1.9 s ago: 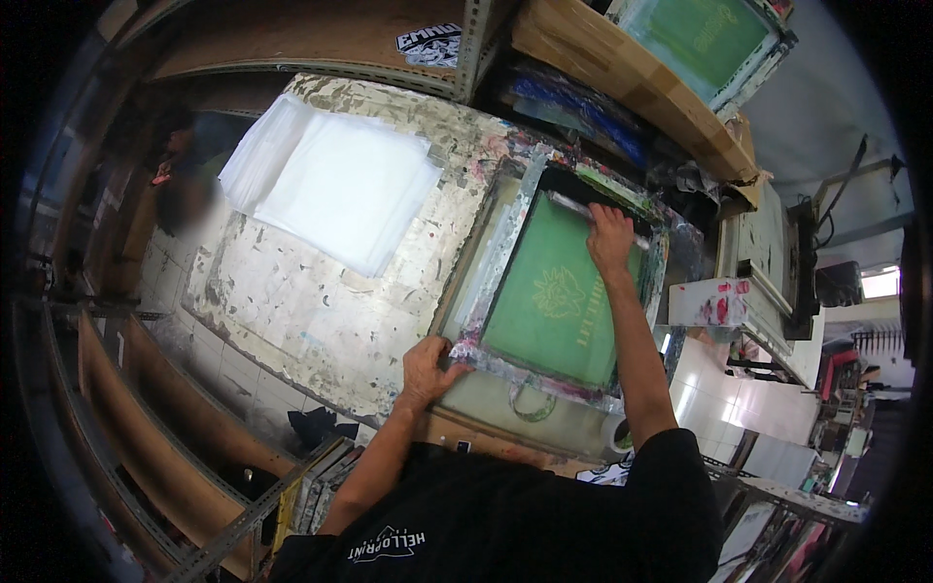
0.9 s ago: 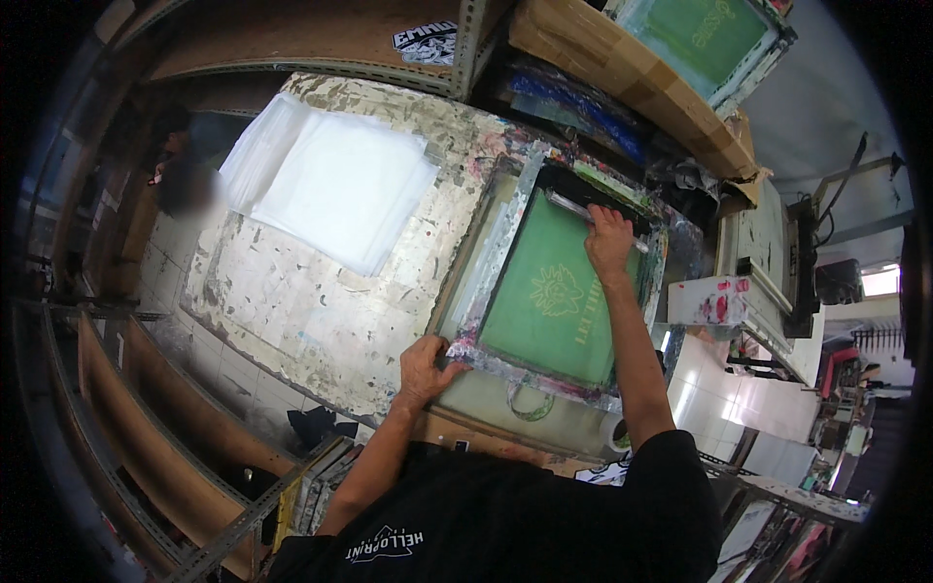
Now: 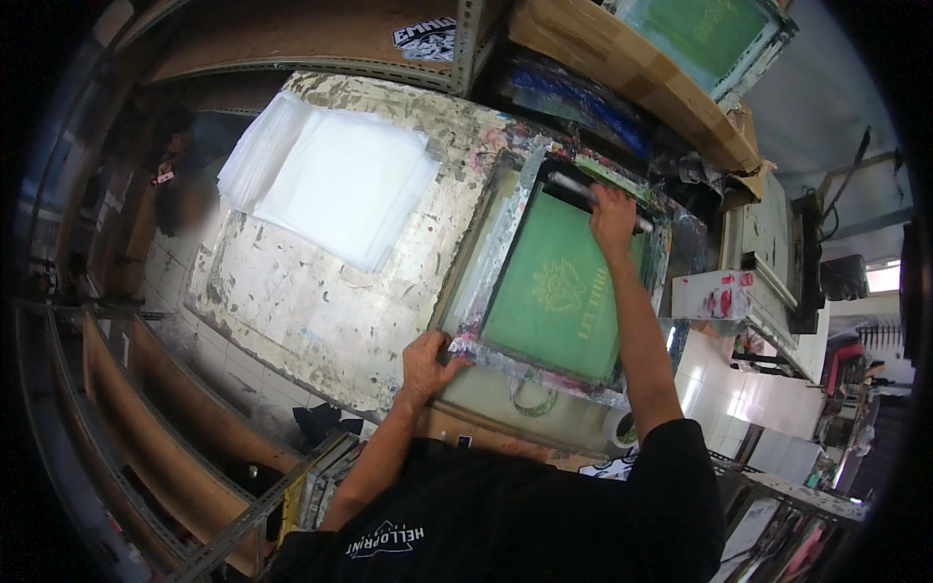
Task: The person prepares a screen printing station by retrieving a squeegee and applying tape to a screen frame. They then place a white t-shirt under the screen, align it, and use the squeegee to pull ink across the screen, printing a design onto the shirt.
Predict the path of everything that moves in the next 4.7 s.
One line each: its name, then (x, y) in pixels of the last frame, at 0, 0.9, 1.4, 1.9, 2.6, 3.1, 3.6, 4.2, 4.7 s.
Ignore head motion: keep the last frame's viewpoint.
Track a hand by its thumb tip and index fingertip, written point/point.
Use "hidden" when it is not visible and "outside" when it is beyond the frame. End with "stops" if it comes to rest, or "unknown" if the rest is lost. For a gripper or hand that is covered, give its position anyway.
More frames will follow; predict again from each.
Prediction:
paint-stained squeegee: (601, 200) (606, 222) (608, 193) (609, 192) (602, 206) (608, 202) (590, 234) (598, 213) (600, 204)
right hand: (598, 208)/(596, 190) (606, 226)/(604, 208) (607, 200)/(604, 182) (608, 197)/(604, 178) (598, 216)/(594, 201) (604, 209)/(600, 194) (591, 233)/(585, 216) (597, 216)/(594, 199) (595, 209)/(593, 193)

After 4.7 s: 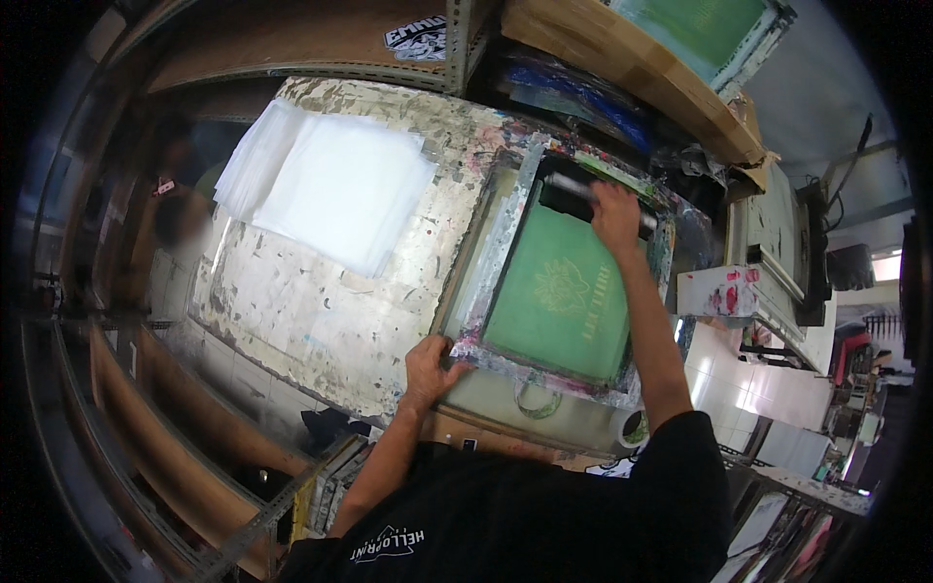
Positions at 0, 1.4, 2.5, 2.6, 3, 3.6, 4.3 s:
paint-stained squeegee: (602, 200) (617, 167) stops
green mesh printing screen frame: (563, 274) (599, 284) (609, 256) (611, 260) (617, 270) (608, 251) (616, 232)
thin ink-stained tape roll: (539, 396) (539, 396) (659, 492) (659, 475) (648, 392) (640, 404) (640, 404)
pale clear tape roll: (631, 427) (631, 427) (631, 427) (631, 427) (631, 427) (577, 455) hidden
left hand: (473, 364)/(449, 348) (466, 319)/(450, 324) (454, 274)/(443, 294) (455, 276)/(440, 300) (467, 282)/(445, 306) (460, 262)/(444, 284) (457, 250)/(442, 249)
right hand: (597, 205)/(595, 188) (550, 409)/(567, 393) (629, 488)/(637, 488) (635, 476)/(642, 475) (632, 409)/(633, 397) (543, 467)/(554, 462) (498, 415)/(501, 410)

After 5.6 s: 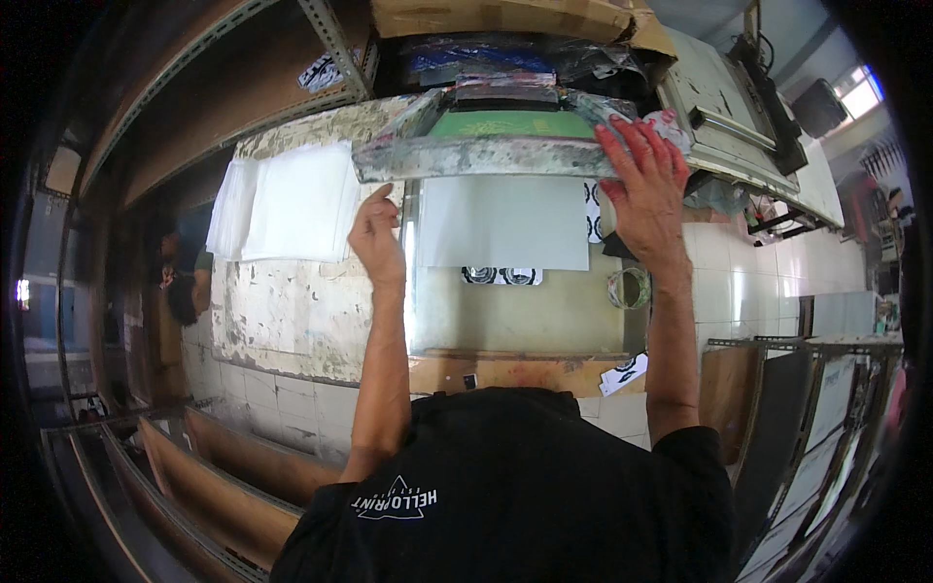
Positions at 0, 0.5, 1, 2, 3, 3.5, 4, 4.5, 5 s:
paint-stained squeegee: (506, 89) (506, 89) (506, 89) (506, 89) (504, 101) (510, 117) (507, 145) (506, 135) (503, 126)
green mesh printing screen frame: (503, 138) (500, 126) (499, 132) (515, 198) (509, 196) (500, 196) stops
white translucent sheet: (504, 222) (504, 220) (482, 218) stops
small black rag: (617, 245) (617, 245) (617, 245) (638, 239) hidden hidden hidden hidden hidden
left hand: (389, 198)/(396, 195) (557, 257)/(555, 222) (473, 221)/(430, 193) (434, 283)/(413, 268) (459, 302)/(422, 271) stops
right hand: (605, 185)/(600, 128) (611, 172)/(607, 113) (612, 182)/(605, 127) (648, 247)/(653, 226) (514, 114)/(505, 80) (517, 127)/(505, 112) (517, 144)/(502, 132) (517, 139)/(504, 125) (515, 136)/(501, 122)

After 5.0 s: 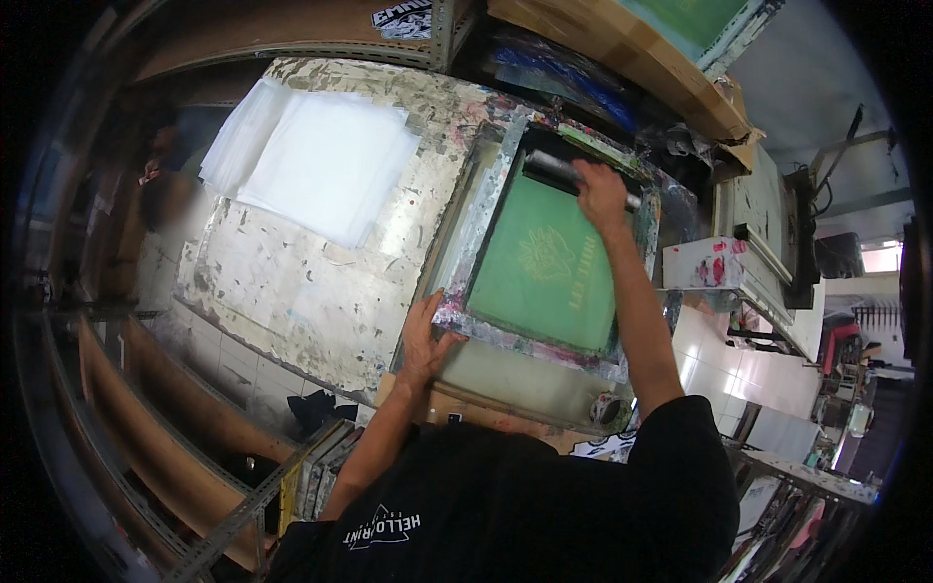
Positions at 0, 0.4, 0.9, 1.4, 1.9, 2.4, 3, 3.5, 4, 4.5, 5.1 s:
paint-stained squeegee: (585, 178) (549, 328) (548, 315) (556, 275) (584, 166) (586, 145) (596, 131) stops
green mesh printing screen frame: (551, 245) (553, 243) (556, 243) (553, 241) (551, 247) (550, 247) (592, 238) (615, 219) (618, 215) (611, 210) (592, 199)
white translucent sheet: (591, 338) (591, 338) (591, 338) (591, 338) (591, 338) (591, 338) (591, 338) (546, 280) (544, 276) (506, 288) (474, 276)
black-and-white sticker with round logos: (524, 329) (524, 329) (524, 329) (524, 329) (524, 329) (524, 329) (524, 329) (524, 329) (524, 329) (553, 347) (539, 337)
left hand: (466, 336)/(442, 291) (467, 333)/(441, 290) (468, 332)/(442, 289) (459, 337)/(440, 301) (457, 341)/(441, 303) (455, 339)/(438, 301) (477, 278)/(455, 248) (452, 270)/(429, 252) (456, 279)/(444, 270) (408, 259)/(392, 226) (388, 267)/(364, 250)
right hand: (584, 186)/(577, 166) (561, 333)/(551, 313) (548, 330)/(544, 280) (547, 296)/(548, 251) (579, 184)/(581, 140) (595, 153)/(606, 109) (622, 344)/(653, 297) (668, 301)/(705, 254) (668, 298)/(708, 249) (676, 294)/(713, 243) (683, 293)/(717, 243)

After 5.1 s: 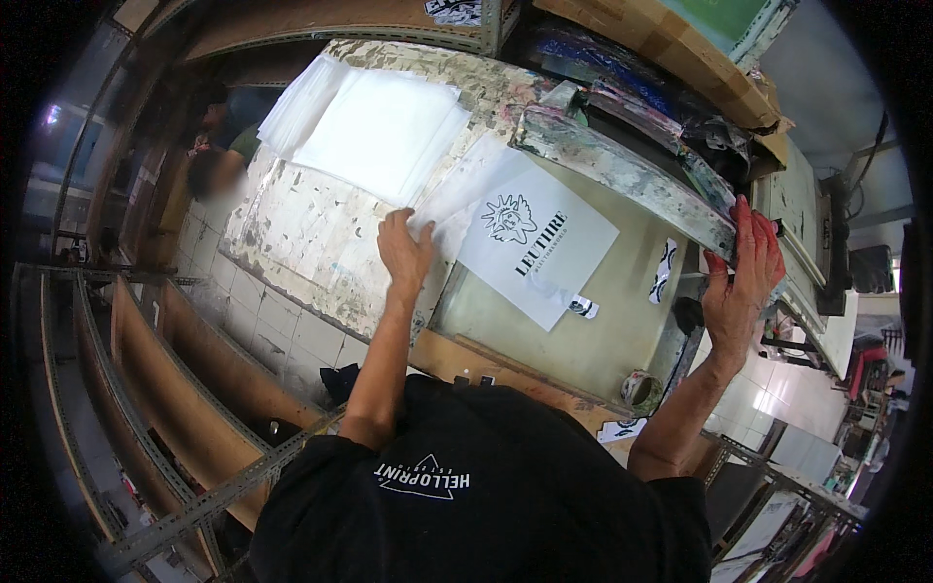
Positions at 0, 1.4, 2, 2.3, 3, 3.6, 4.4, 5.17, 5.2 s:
green mesh printing screen frame: (627, 157) (627, 150) (629, 149) (630, 147) (631, 151) (632, 149) (634, 145) (663, 159) (665, 159)
white translucent sheet: (518, 233) (523, 228) (525, 226) (525, 227) (535, 235) (533, 236) (540, 233) (554, 222) (559, 223)
left hand: (435, 229)/(412, 211) (493, 275)/(447, 239) (506, 297)/(502, 276) (540, 318)/(549, 304) (588, 328)/(592, 321) (478, 278)/(471, 251) (479, 271)/(472, 243) (590, 313)/(599, 287) (595, 311)/(603, 284)

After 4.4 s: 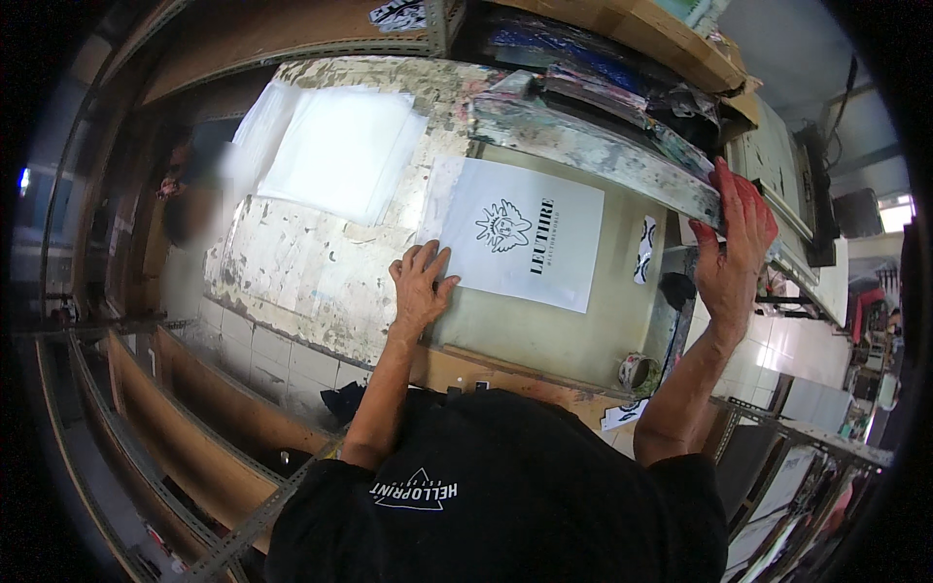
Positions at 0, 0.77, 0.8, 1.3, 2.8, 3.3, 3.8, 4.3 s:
green mesh printing screen frame: (595, 131) (627, 143) (628, 143) (632, 144) (631, 150) (624, 153) (630, 149) (630, 147)
white translucent sheet: (513, 232) (528, 218) (533, 218) (558, 227) (571, 231) (598, 228) stops
black-and-white patterned sticker strip: (644, 249) (644, 249) (644, 249) (644, 249) (644, 249) (644, 249) (635, 253) (638, 267)
left hand: (458, 278)/(447, 251) (576, 304)/(581, 276) (581, 301)/(585, 273) (606, 309)/(612, 281) (553, 295)/(547, 263) (516, 145)/(493, 135) (520, 137)/(500, 134) (523, 136)/(503, 133)
right hand: (698, 219)/(722, 161) (692, 213)/(719, 156) (692, 212)/(720, 155) (691, 210)/(717, 153) (691, 218)/(721, 162) (697, 261)/(722, 252) (647, 228)/(653, 219) (667, 257)/(667, 250)

